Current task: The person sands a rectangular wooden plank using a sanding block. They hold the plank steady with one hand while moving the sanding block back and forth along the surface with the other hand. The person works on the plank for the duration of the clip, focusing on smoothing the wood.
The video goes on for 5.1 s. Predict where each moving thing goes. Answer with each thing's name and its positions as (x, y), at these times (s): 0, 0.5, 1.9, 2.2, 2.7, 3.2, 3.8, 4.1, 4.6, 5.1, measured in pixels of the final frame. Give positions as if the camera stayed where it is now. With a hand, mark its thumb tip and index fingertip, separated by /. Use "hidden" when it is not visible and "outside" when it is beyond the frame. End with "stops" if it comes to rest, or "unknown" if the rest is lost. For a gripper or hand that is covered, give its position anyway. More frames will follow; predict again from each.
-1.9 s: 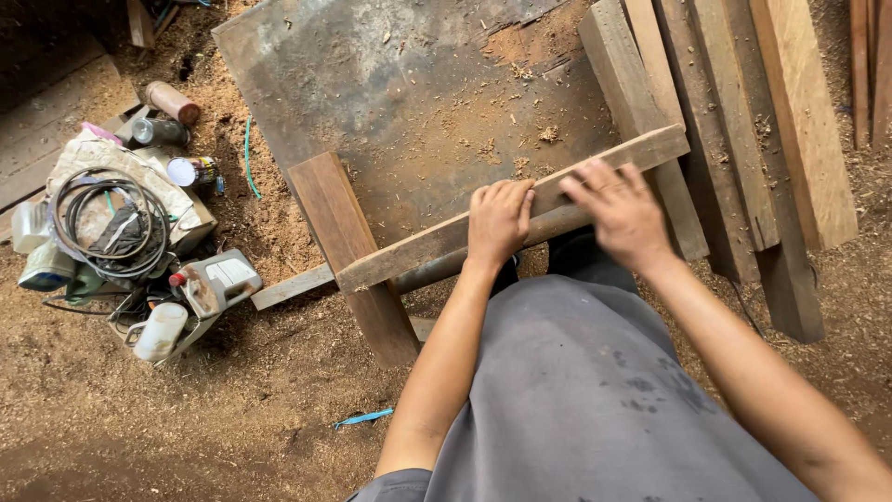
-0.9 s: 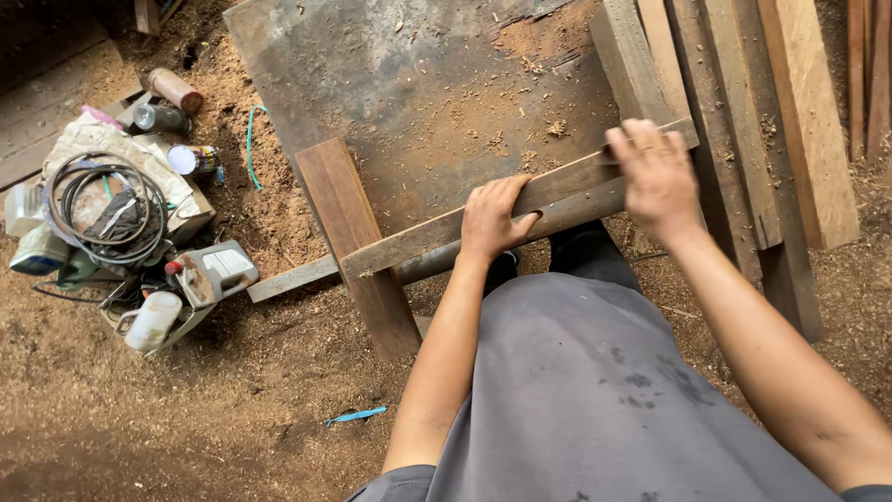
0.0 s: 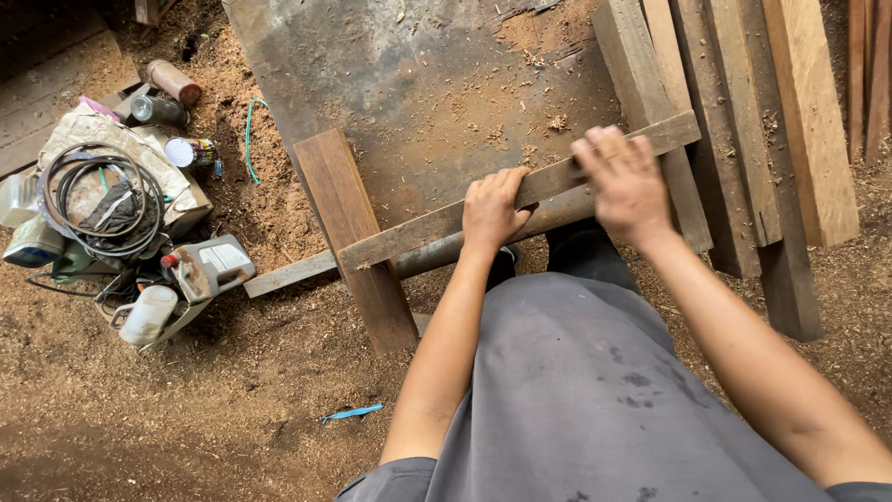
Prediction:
small dark sanding block: (591, 165) (567, 175) (589, 161) (654, 145) (629, 149) (593, 160) (658, 125) (623, 136) (591, 157) (563, 169)
left hand: (527, 207)/(525, 170) (528, 209)/(524, 169) (543, 203)/(530, 167) (552, 180)/(531, 162) (555, 163)/(538, 162) (552, 159)/(538, 164) (556, 160)/(534, 167) (559, 163)/(534, 166) (531, 167)/(526, 164) (504, 217)/(492, 176)
right hand: (600, 173)/(579, 141) (538, 190)/(551, 149) (568, 179)/(578, 147) (627, 152)/(647, 123) (598, 157)/(615, 135) (569, 181)/(578, 153) (625, 135)/(639, 116) (595, 156)/(599, 130) (572, 175)/(571, 145) (546, 187)/(541, 158)

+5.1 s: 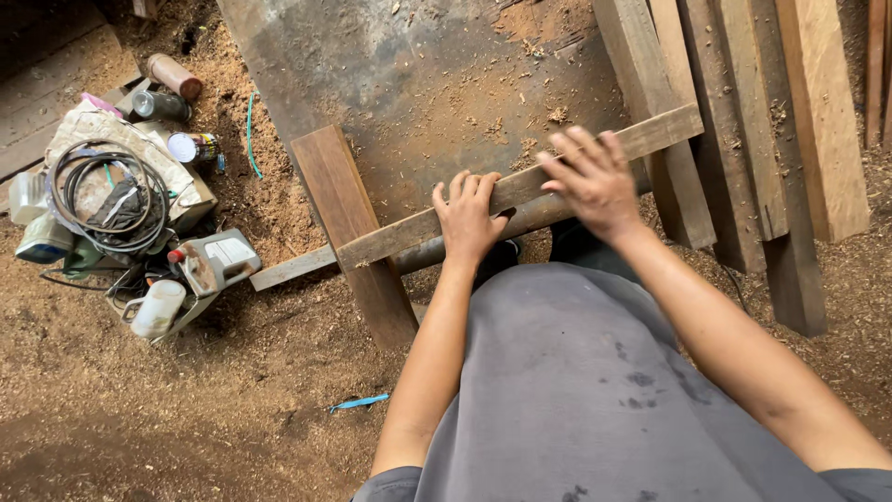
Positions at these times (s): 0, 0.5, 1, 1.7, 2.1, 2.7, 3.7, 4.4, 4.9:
long wooden plank with tapered end: (520, 187) (519, 193) (550, 191) (558, 196) (564, 188) (581, 181) stops
small dark sanding block: (567, 169) (565, 176) (586, 176) (564, 192) (644, 154) (587, 178) (515, 204) (597, 171) (587, 179)
left hand: (507, 216)/(495, 175) (495, 211)/(494, 181) (520, 213)/(522, 182) (484, 228)/(489, 185) (484, 230)/(486, 201) (499, 231)/(502, 196) (492, 225)/(493, 194) stops
right hand: (549, 186)/(545, 157) (540, 192)/(540, 166) (561, 196)/(561, 168) (545, 204)/(546, 182) (613, 165)/(630, 133) (561, 191)/(564, 170) (499, 212)/(506, 208) (571, 175)/(586, 155) (564, 179)/(581, 163)

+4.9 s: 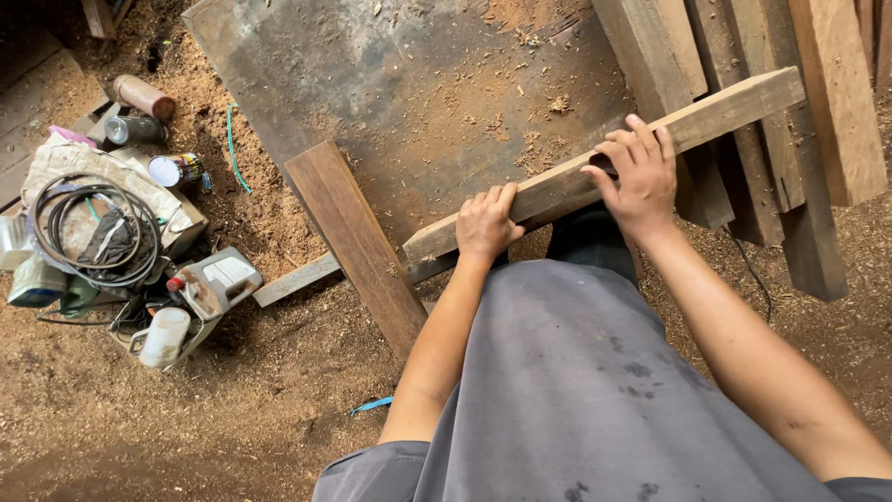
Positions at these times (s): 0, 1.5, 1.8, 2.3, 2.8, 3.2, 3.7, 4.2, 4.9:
small dark sanding block: (610, 165) (609, 168) (612, 172) (620, 166) (585, 177) (532, 197) (605, 159) (625, 137) (582, 156)
right hand: (586, 168)/(602, 148) (574, 173)/(595, 153) (584, 180)/(602, 162) (594, 174)/(612, 151) (559, 184)/(574, 165) (526, 211)/(535, 181) (577, 167)/(597, 145) (599, 141)/(618, 126) (557, 173)/(578, 141)

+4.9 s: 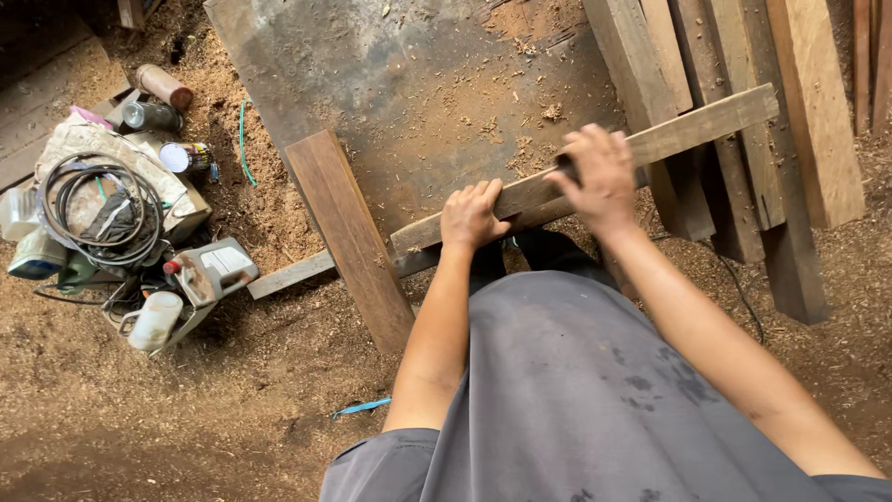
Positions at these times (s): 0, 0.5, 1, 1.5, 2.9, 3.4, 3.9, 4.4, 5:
small dark sanding block: (571, 163) (569, 177) (597, 160) (565, 165) (521, 192) (515, 202) stops
right hand: (547, 177)/(568, 149) (562, 198)/(557, 163) (582, 171)/(573, 136) (561, 180)/(549, 152) (538, 190)/(520, 185) (534, 192)/(512, 189) (540, 194)/(518, 189) (548, 203)/(522, 194) (540, 201)/(519, 194)

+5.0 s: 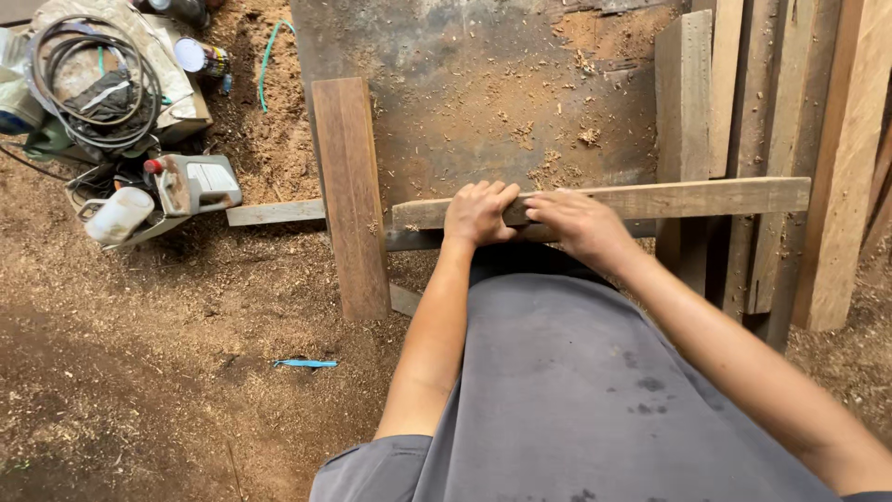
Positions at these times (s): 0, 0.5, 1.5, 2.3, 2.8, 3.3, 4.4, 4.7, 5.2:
small dark sanding block: (525, 209) (525, 208) (523, 214) (610, 192) (574, 196) (564, 202) (526, 206) (553, 205) (547, 207)
left hand: (516, 221)/(512, 193) (510, 221)/(510, 189) (518, 220)/(513, 189) (508, 224)/(505, 192) (512, 225)/(511, 187) (478, 228)/(483, 191) stops
right hand: (551, 220)/(534, 206) (551, 220)/(527, 192) (543, 228)/(513, 204) (613, 192)/(602, 163) (574, 206)/(567, 172) (564, 207)/(550, 181) (519, 204)/(511, 191) (547, 208)/(541, 198) (544, 217)/(530, 192)

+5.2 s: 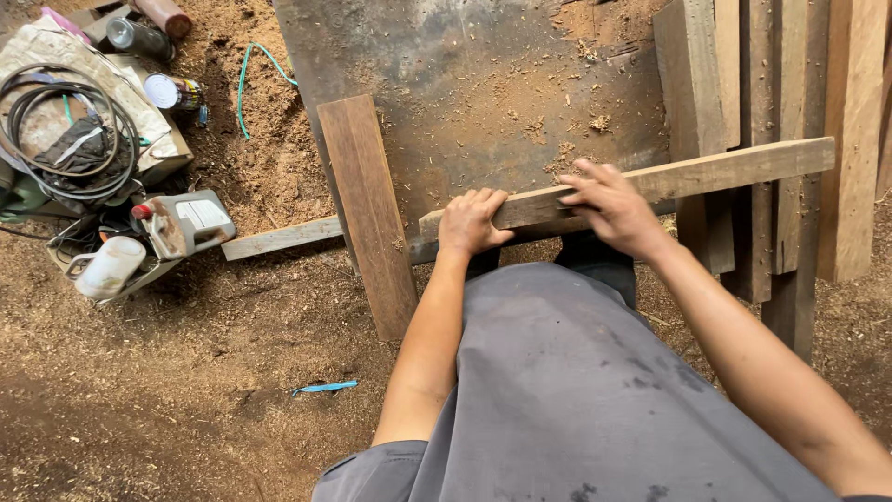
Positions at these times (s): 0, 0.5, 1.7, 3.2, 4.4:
small dark sanding block: (581, 201) (538, 210) (603, 198) (576, 209) (565, 210)
right hand: (578, 211)/(562, 189) (540, 213)/(525, 205) (605, 205)/(587, 194) (571, 214)/(554, 206) (568, 216)/(547, 210)

